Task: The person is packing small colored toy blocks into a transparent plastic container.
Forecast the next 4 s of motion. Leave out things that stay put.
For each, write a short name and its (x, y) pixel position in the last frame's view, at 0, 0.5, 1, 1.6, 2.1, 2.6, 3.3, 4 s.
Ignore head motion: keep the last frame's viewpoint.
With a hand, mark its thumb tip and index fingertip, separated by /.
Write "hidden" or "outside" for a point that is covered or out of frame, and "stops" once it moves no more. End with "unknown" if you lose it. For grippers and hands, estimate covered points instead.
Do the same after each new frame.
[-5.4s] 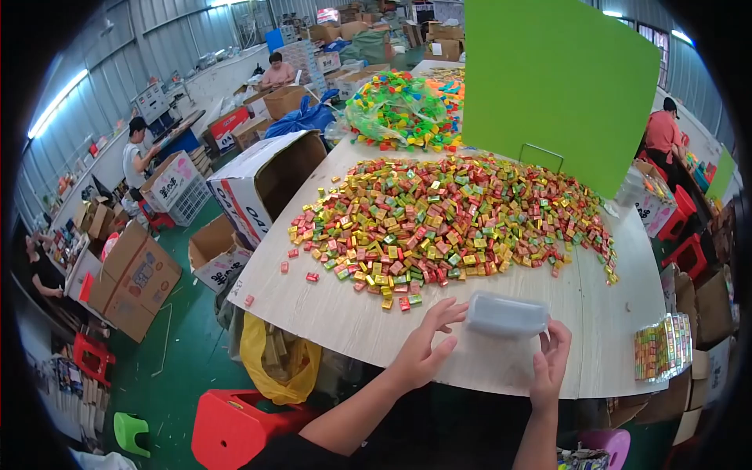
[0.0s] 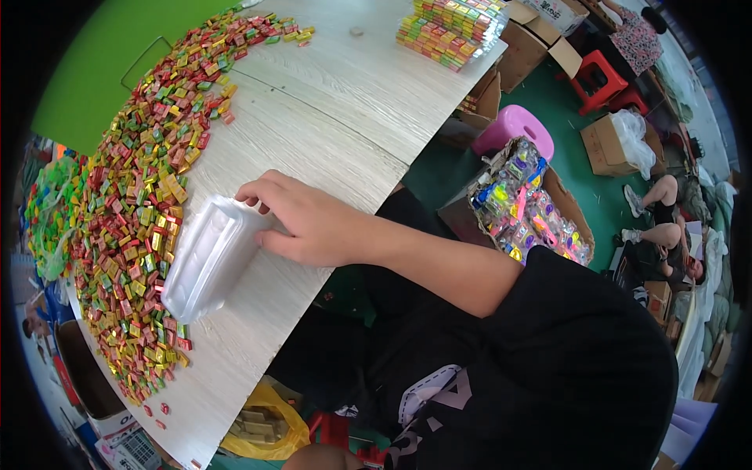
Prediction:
stack of clear plastic trays: hidden (214, 260) (214, 260) (219, 257) (241, 233) (259, 196) (290, 184) (278, 185)

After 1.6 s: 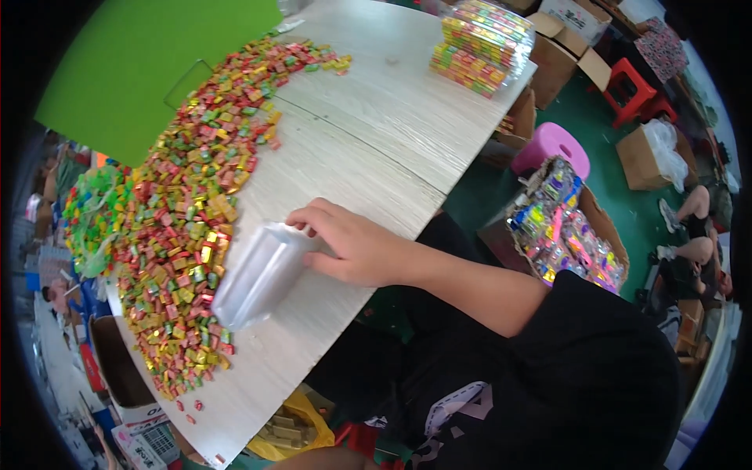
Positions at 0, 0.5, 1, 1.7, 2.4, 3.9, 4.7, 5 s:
stack of clear plastic trays: (263, 275) (284, 253) (301, 218) (331, 208) (319, 210) (261, 280) (275, 256) (272, 257)
right hand: (310, 261)/(292, 226) (330, 230)/(310, 208) (337, 213)/(320, 182) (296, 175)/(292, 158) (287, 165)/(272, 165) (247, 254)/(228, 248) (270, 239)/(228, 229) (267, 236)/(227, 227)

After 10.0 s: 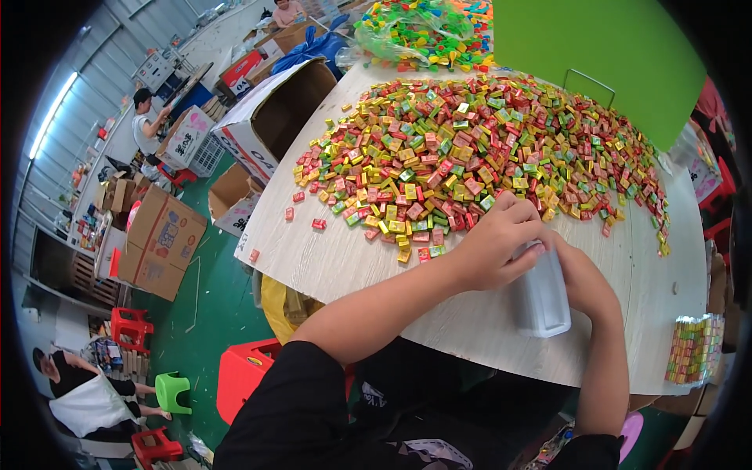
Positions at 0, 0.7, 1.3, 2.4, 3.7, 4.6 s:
stack of clear plastic trays: (542, 283) (544, 285) (540, 283) (540, 285) (544, 279) (548, 254)
left hand: (537, 252)/(541, 249) (540, 253)/(544, 251) (536, 251)/(541, 249) (535, 251)/(541, 249) (527, 279)/(551, 232) (530, 263)/(537, 227)
right hand: (540, 274)/(534, 230) (547, 274)/(543, 231) (543, 274)/(539, 233) (544, 274)/(535, 243) (560, 254)/(554, 233) (579, 253)/(581, 223)

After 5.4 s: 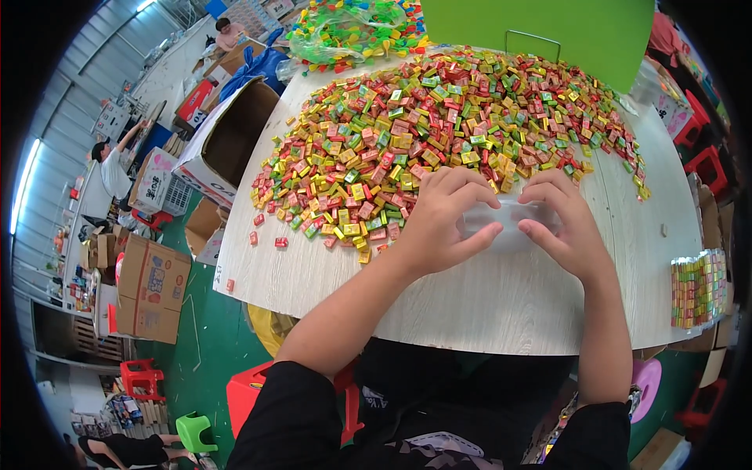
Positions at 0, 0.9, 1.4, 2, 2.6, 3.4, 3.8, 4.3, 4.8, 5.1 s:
left hand: (492, 228)/(489, 206) (492, 226)/(493, 207) (489, 224)/(474, 203) (487, 226)/(466, 212) (487, 213)/(464, 189) (490, 213)/(472, 194) (486, 211)/(470, 194) (492, 222)/(484, 199) (486, 215)/(477, 192) (472, 202)/(462, 180)
right hand: (522, 227)/(525, 204) (524, 223)/(530, 196) (533, 217)/(543, 193) (531, 217)/(549, 210) (531, 216)/(546, 205) (534, 214)/(546, 202) (534, 214)/(546, 202) (532, 217)/(543, 204) (524, 238)/(540, 203) (531, 240)/(549, 201)

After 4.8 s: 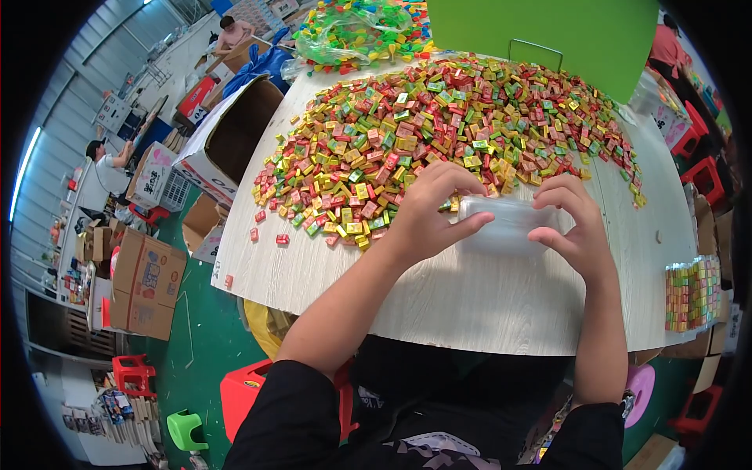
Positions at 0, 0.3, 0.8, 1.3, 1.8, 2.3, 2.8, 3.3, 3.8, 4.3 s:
left hand: (488, 217)/(479, 195) (474, 205)/(466, 183) (474, 200)/(465, 183) (480, 208)/(471, 194) (482, 215)/(475, 199) (485, 220)/(481, 208) (482, 217)/(477, 208) (483, 214)/(477, 205) (484, 208)/(477, 198) (492, 216)/(473, 210)
right hand: (523, 240)/(540, 207) (531, 242)/(548, 205) (547, 223)/(557, 206) (555, 209)/(561, 197) (554, 218)/(558, 199) (556, 233)/(558, 219) (551, 237)/(553, 226) (548, 229)/(553, 219) (546, 225)/(551, 214) (554, 228)/(556, 215)

